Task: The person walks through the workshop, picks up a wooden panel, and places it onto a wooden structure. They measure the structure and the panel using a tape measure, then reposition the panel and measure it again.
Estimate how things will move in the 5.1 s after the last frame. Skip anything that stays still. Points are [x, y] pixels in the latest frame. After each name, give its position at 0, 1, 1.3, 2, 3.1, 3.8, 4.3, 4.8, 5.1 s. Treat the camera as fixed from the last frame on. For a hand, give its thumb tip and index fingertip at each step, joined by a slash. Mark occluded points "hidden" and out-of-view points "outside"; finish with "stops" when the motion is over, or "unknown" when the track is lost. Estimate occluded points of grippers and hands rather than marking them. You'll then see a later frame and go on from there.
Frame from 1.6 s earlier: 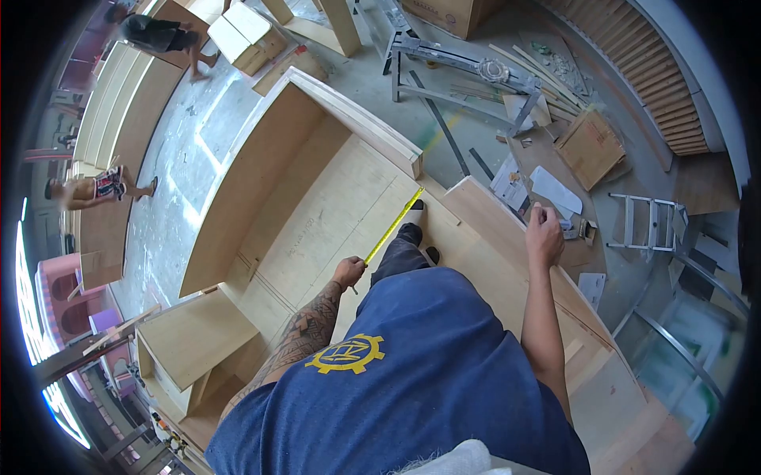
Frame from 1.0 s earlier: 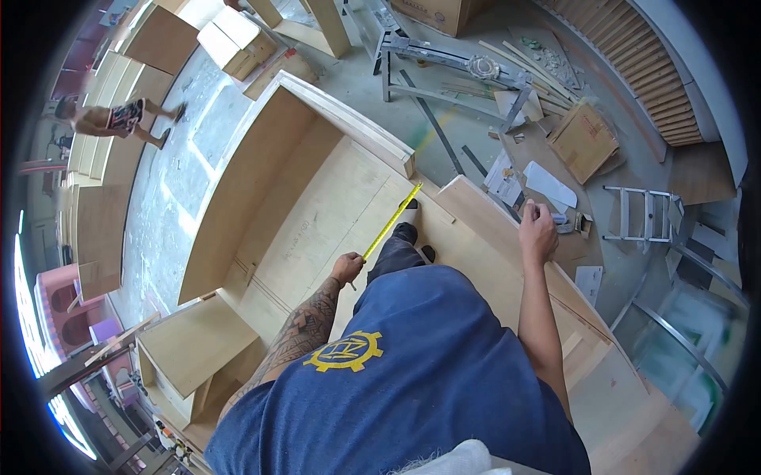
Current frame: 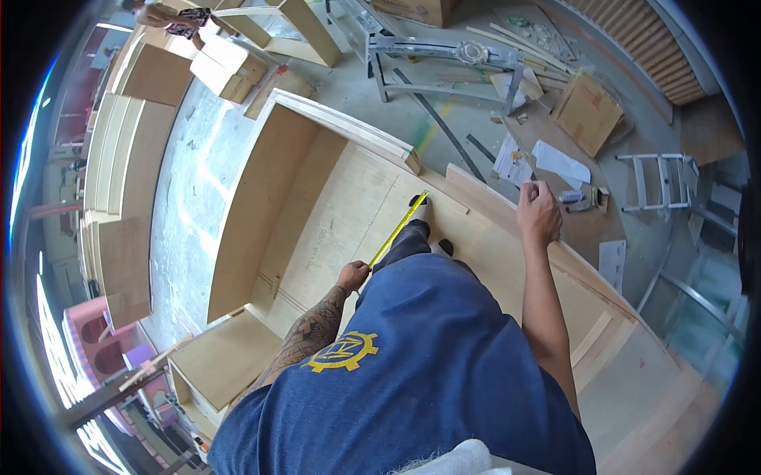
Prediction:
yellow tape measure: [361, 272] [362, 192] [367, 184] [357, 187] [349, 211] stops
plywood door panel: [533, 241] [541, 198] [543, 199] [538, 204] [494, 198] stops
left hand: [368, 263]/[369, 267] [370, 185]/[373, 191] [377, 176]/[379, 182] [365, 178]/[368, 184] [353, 202]/[353, 207] stops
right hand: [529, 180]/[533, 189] [537, 189]/[541, 195] stops

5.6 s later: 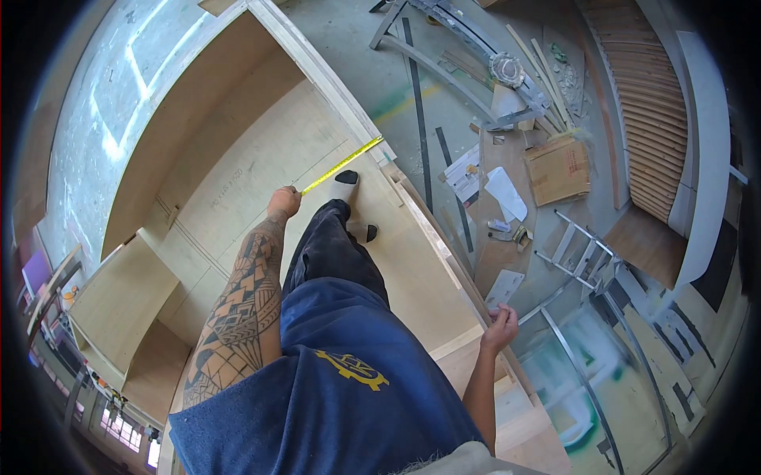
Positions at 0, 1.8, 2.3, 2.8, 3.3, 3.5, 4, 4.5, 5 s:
yellow tape measure: [294, 196] hidden [294, 197] [296, 200] [301, 204] [304, 206] [265, 237] [195, 221] [161, 147]
plywood door panel: [466, 274] [466, 273] [465, 277] [464, 288] [460, 290] [464, 289] [450, 254] stops
right hand: [506, 304]/[500, 303] [505, 305]/[499, 302] [506, 304]/[500, 303] [507, 304]/[501, 305] [509, 305]/[503, 306] [508, 304]/[504, 305] [508, 301]/[504, 301] [543, 283]/[545, 276] [364, 113]/[372, 114]

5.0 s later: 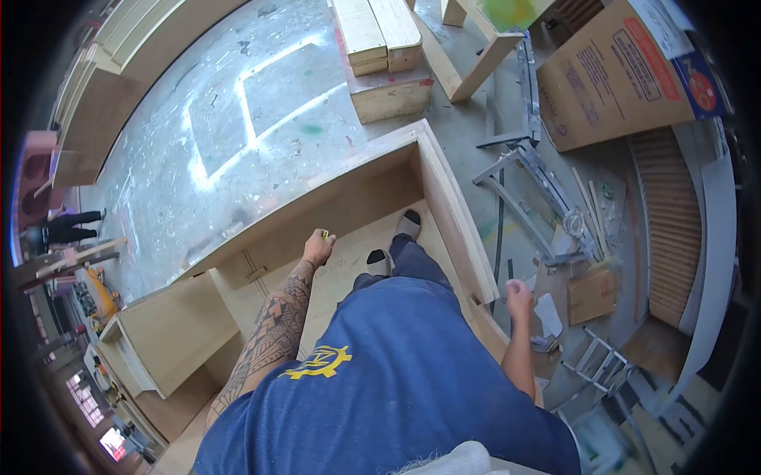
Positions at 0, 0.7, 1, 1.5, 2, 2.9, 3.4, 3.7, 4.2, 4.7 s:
yellow tape measure: [323, 239] [297, 202] stops
left hand: [334, 234]/[325, 233] [310, 206]/[293, 194] [307, 195]/[297, 189] [305, 195]/[298, 194] stops
right hand: [509, 279]/[510, 278] [454, 189]/[469, 177] [436, 184]/[456, 163] [440, 187]/[452, 171] stops

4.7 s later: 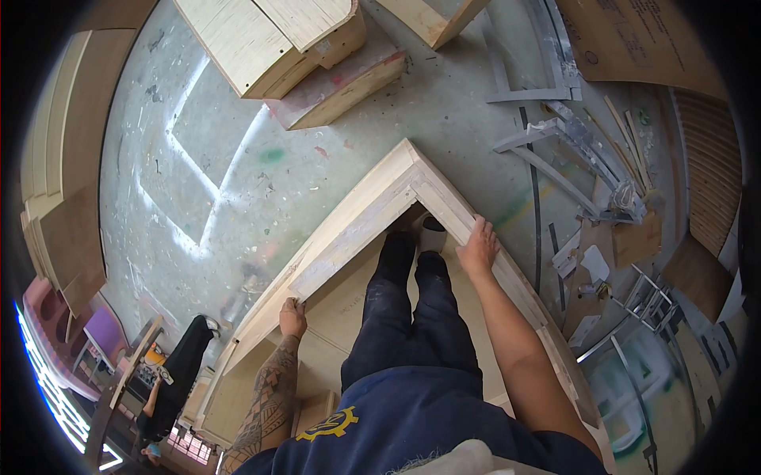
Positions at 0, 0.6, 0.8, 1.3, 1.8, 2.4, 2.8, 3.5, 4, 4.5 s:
yellow tape measure: [296, 308] [316, 295] [362, 300] [370, 317] [306, 313] [318, 331] [328, 336] [468, 338] [524, 278] [512, 226]
plywood door panel: [565, 362] [565, 362] [565, 362] [565, 362] [565, 362] [565, 362] [565, 362] [565, 362] [570, 379] [571, 376]
left hand: [303, 299]/[297, 299] [328, 296]/[308, 273] [377, 298]/[349, 257] [376, 320]/[374, 306] [314, 311]/[313, 308] [321, 326]/[322, 326] [325, 323]/[323, 318] [481, 335]/[471, 325] [534, 279]/[525, 268] [520, 230]/[512, 223]
right hand: [462, 244]/[478, 215] [394, 256]/[402, 236] [365, 285]/[369, 280] [389, 312]/[394, 309] [466, 259]/[469, 252] [449, 273]/[450, 270] [506, 309]/[503, 309] [605, 410]/[608, 408] [604, 405]/[600, 403] [604, 402]/[598, 400]

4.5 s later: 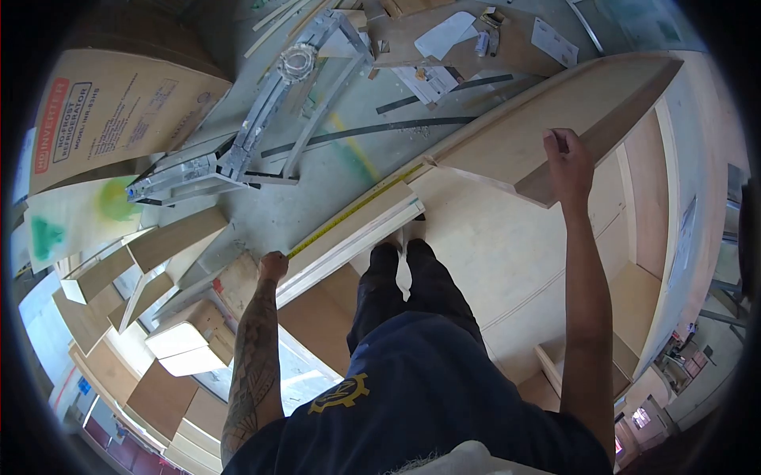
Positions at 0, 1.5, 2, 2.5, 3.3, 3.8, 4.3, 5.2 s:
yellow tape measure: [281, 260] [487, 364] [516, 368] [526, 366] [452, 425] [433, 419] stops
plywood door panel: [553, 125] [489, 154] stops
left hand: [284, 253]/[283, 255] [480, 368]/[482, 362] [507, 373]/[509, 365] [515, 372]/[517, 366] [441, 427]/[441, 423] [418, 424]/[425, 415] [420, 418]/[424, 415] [421, 419]/[425, 415]
right hand: [546, 129]/[549, 133] [489, 138]/[500, 135] [408, 325]/[403, 314] [454, 341]/[451, 330] [382, 404]/[385, 391] [374, 391]/[380, 378] stops

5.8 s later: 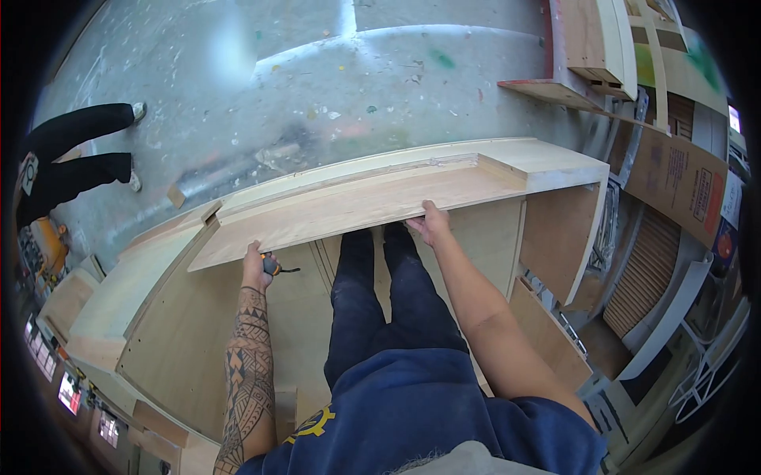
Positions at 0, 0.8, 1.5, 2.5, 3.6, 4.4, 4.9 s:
yellow tape measure: [270, 265] [278, 272] [275, 266] [278, 267] [298, 344] [303, 317] [397, 302]
left hand: [257, 238]/[265, 246] [252, 242]/[271, 250] [258, 235]/[270, 244] [263, 237]/[268, 245] [299, 314]/[302, 320] [311, 286]/[311, 290] [411, 300]/[414, 289]
right hand: [423, 198]/[422, 199] [424, 194]/[422, 202] [420, 197]/[420, 204] [422, 200]/[420, 204] [428, 250]/[425, 254] [478, 307]/[473, 306] [531, 316]/[526, 313]

